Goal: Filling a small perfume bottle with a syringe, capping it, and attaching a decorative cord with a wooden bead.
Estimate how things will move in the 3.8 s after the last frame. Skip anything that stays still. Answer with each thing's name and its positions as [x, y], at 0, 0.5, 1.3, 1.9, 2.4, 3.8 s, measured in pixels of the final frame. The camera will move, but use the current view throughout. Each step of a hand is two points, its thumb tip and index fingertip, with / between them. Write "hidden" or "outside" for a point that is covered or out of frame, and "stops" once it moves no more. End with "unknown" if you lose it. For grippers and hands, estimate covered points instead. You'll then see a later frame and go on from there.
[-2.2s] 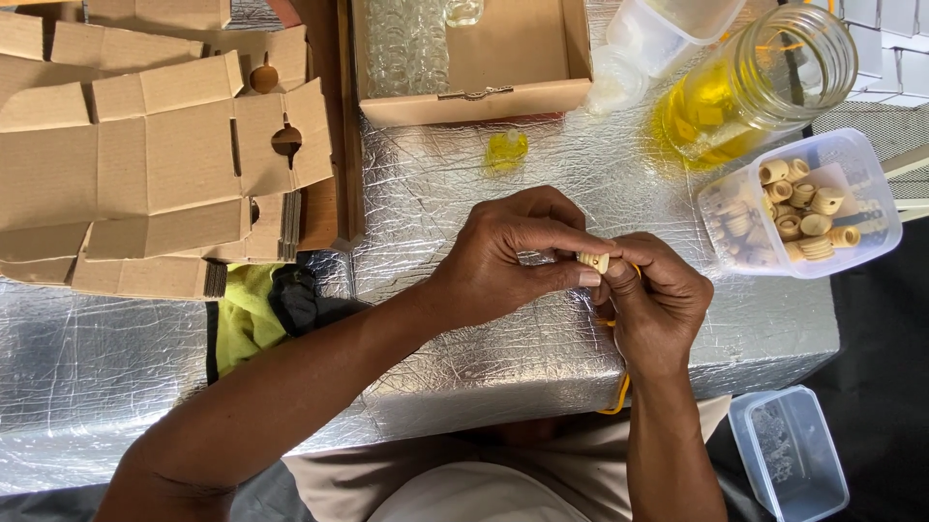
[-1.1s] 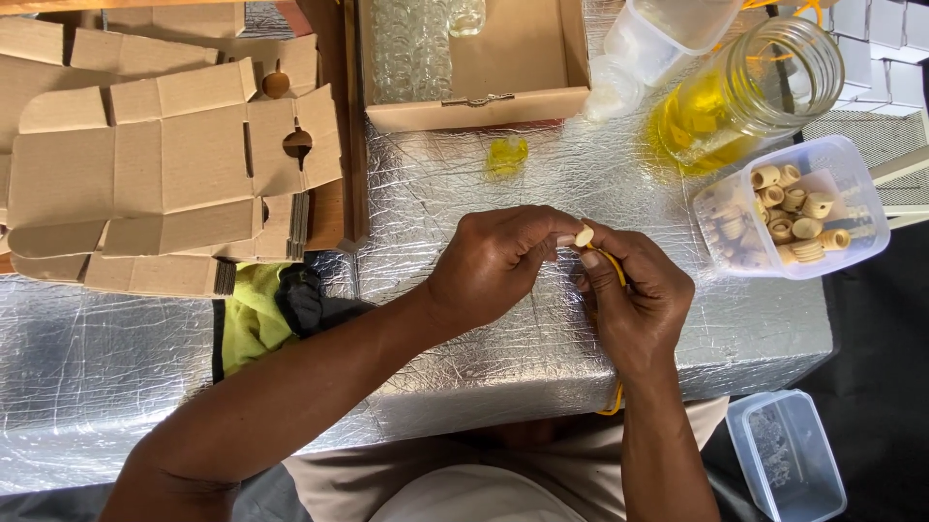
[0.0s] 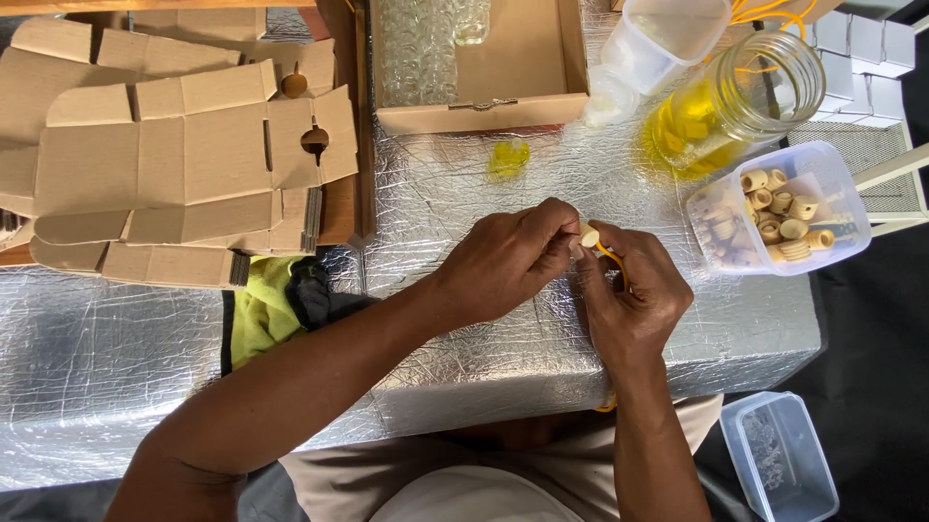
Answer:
ribbed wooden bottle cap: [588, 236] [590, 235] [581, 231] [584, 239] [582, 241] [714, 238]
orange cord: [610, 255] [610, 251] [618, 270] [627, 265] [615, 260] [646, 268]
left hand: [563, 245]/[567, 235] [570, 231]/[594, 214] [564, 226]/[585, 215] [572, 238]/[577, 226] [565, 231]/[568, 232] [572, 333]/[554, 325]
right hand: [579, 239]/[592, 227] [581, 239]/[591, 228] [593, 245]/[602, 229] [607, 235]/[597, 236] [582, 249]/[585, 235] [721, 230]/[719, 219]

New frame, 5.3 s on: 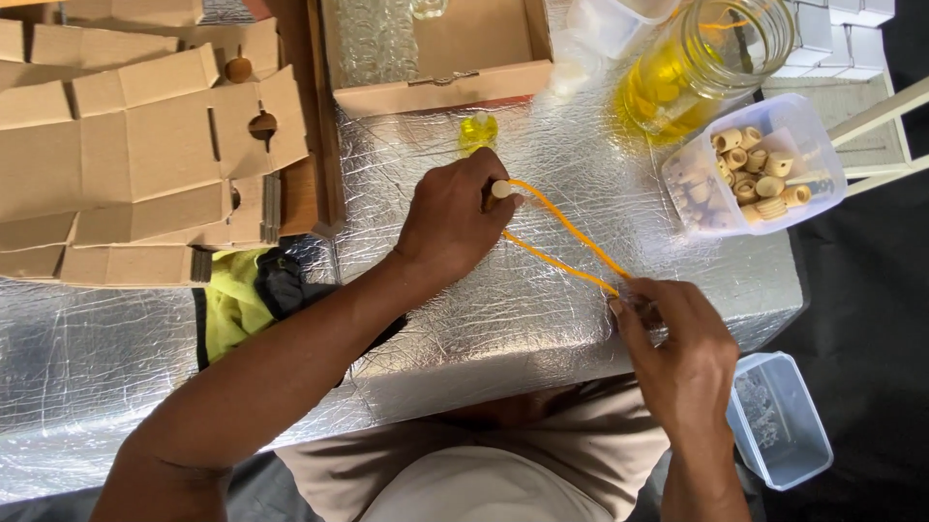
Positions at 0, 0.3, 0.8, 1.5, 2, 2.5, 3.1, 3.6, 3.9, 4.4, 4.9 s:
ribbed wooden bottle cap: [499, 190] [502, 189] [499, 185] [493, 187] [493, 188] [494, 188] [497, 192] [488, 190] [483, 189] [474, 188] [474, 188]
orange cord: [569, 228] [576, 231] [570, 222] [574, 224] [574, 220] [572, 219] [574, 219] [575, 223] [587, 242] [534, 185] [530, 187]
left hand: [516, 198]/[495, 194] [516, 198]/[500, 195] [511, 190]/[497, 197] [509, 190]/[497, 198] [515, 193]/[494, 191] [517, 193]/[495, 193] [516, 200]/[496, 201] [510, 194]/[494, 173] [548, 255]/[550, 231] [573, 285]/[575, 250] [555, 260]/[555, 266]
right hand: [620, 302]/[631, 284] [660, 294]/[659, 279] [612, 294]/[616, 298] [635, 317]/[639, 319] [631, 324]/[635, 329] [635, 329]/[637, 329] [629, 310]/[637, 309] [646, 275]/[638, 252] [610, 296]/[626, 274] [598, 272]/[596, 274] [574, 253]/[568, 263]

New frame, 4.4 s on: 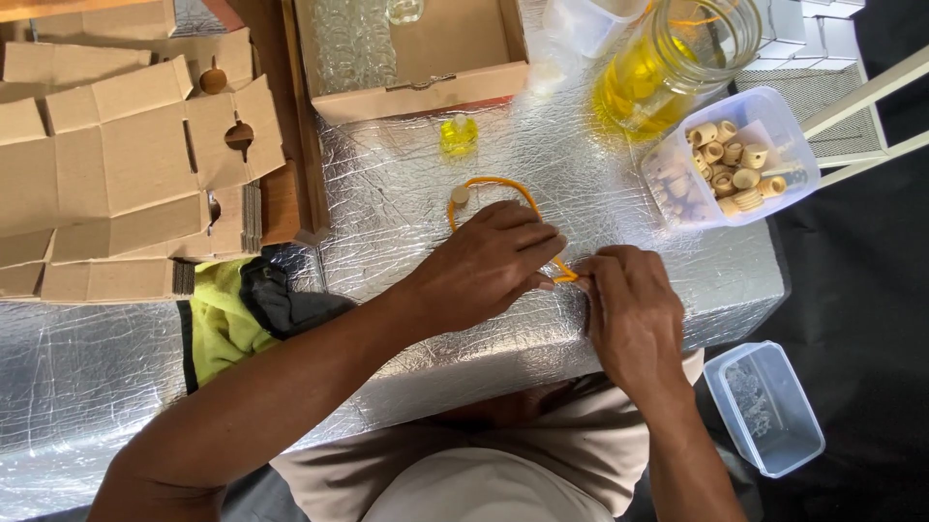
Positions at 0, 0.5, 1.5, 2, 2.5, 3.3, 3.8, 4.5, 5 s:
orange cord: [515, 187] [511, 189] [503, 186] [503, 184] [501, 183] [498, 182] stops
left hand: [557, 284]/[558, 249] [539, 260]/[539, 266] [550, 261]/[547, 269] [549, 261]/[547, 267] [543, 261]/[540, 268] [540, 256]/[535, 269] [540, 254]/[533, 267] [535, 251]/[537, 258] [529, 250]/[536, 258]
right hand: [582, 270]/[580, 272] [555, 252]/[550, 262] [684, 219]/[654, 235] [675, 196]/[665, 187] [698, 191]/[672, 174] [687, 156]/[685, 183] [693, 207]/[678, 176] [572, 229]/[583, 211] [569, 237]/[574, 229]

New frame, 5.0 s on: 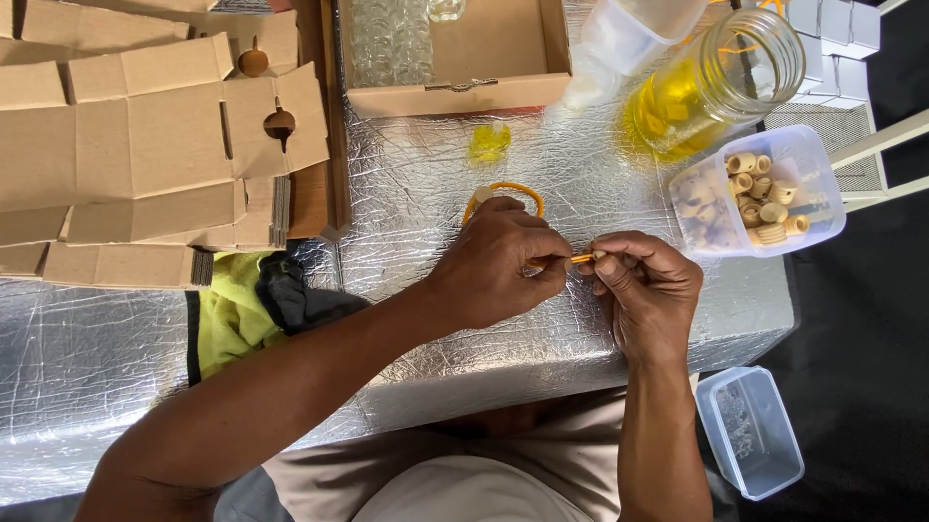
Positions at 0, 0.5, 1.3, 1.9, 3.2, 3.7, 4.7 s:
ribbed wooden bottle cap: [482, 194] [482, 194] [482, 194] [482, 194] [553, 252] [568, 250] [566, 234]
orange cord: [528, 191] [530, 192] [529, 193] [526, 191] [700, 285] [630, 280] [625, 242]
small wooden bead: [598, 255] [598, 256] [587, 260] [578, 261] [576, 252] [580, 246] [589, 234]
left hand: [560, 266]/[567, 275] [561, 266]/[565, 276] [559, 268]/[565, 272] [574, 262]/[592, 239] [580, 265]/[579, 260] [575, 263]/[592, 253] [564, 238]/[594, 218]
right hand: [596, 256]/[601, 248] [592, 257]/[600, 251] [578, 262]/[590, 253] [584, 263]/[592, 262] [855, 316]/[831, 329] [594, 251]/[613, 226] [603, 226]/[596, 234]

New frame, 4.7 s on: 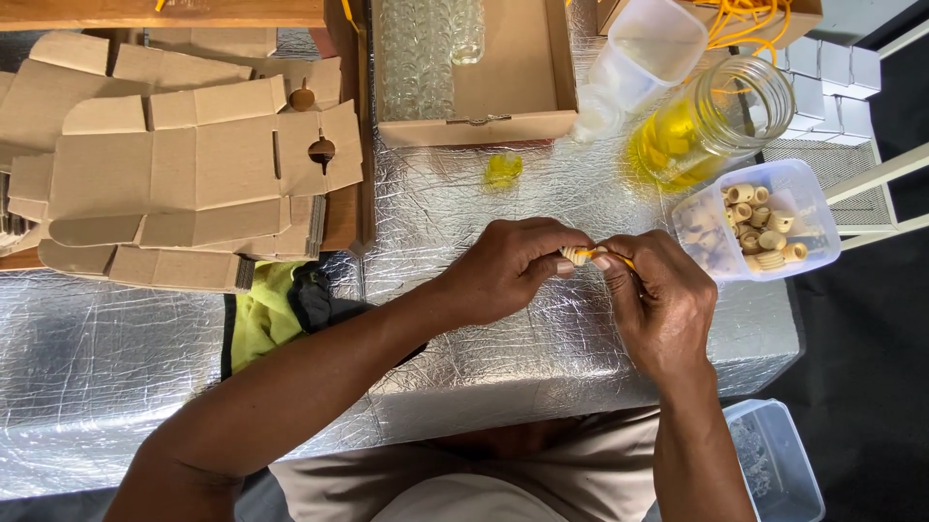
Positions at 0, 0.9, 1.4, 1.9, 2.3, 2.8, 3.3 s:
ribbed wooden bottle cap: [572, 255] [565, 247] [566, 241] [563, 234] [559, 232] [566, 165] [525, 133]
orange cord: [624, 261] [618, 267] [621, 252] [614, 242] [608, 256] [603, 160] [540, 130]
small wooden bead: [591, 254] [579, 246] [579, 243] [575, 236] [571, 235] hidden hidden
left hand: [568, 258]/[595, 239] [570, 255]/[587, 233] [567, 248]/[583, 198] [563, 242]/[579, 194] [560, 240]/[580, 199] [499, 152]/[510, 118] [504, 194]/[505, 152]
right hand: [603, 246]/[596, 253] [583, 246]/[585, 250] [590, 242]/[587, 233] [592, 234]/[587, 222] [580, 239]/[576, 231] [564, 169]/[564, 147] [534, 144]/[519, 120]

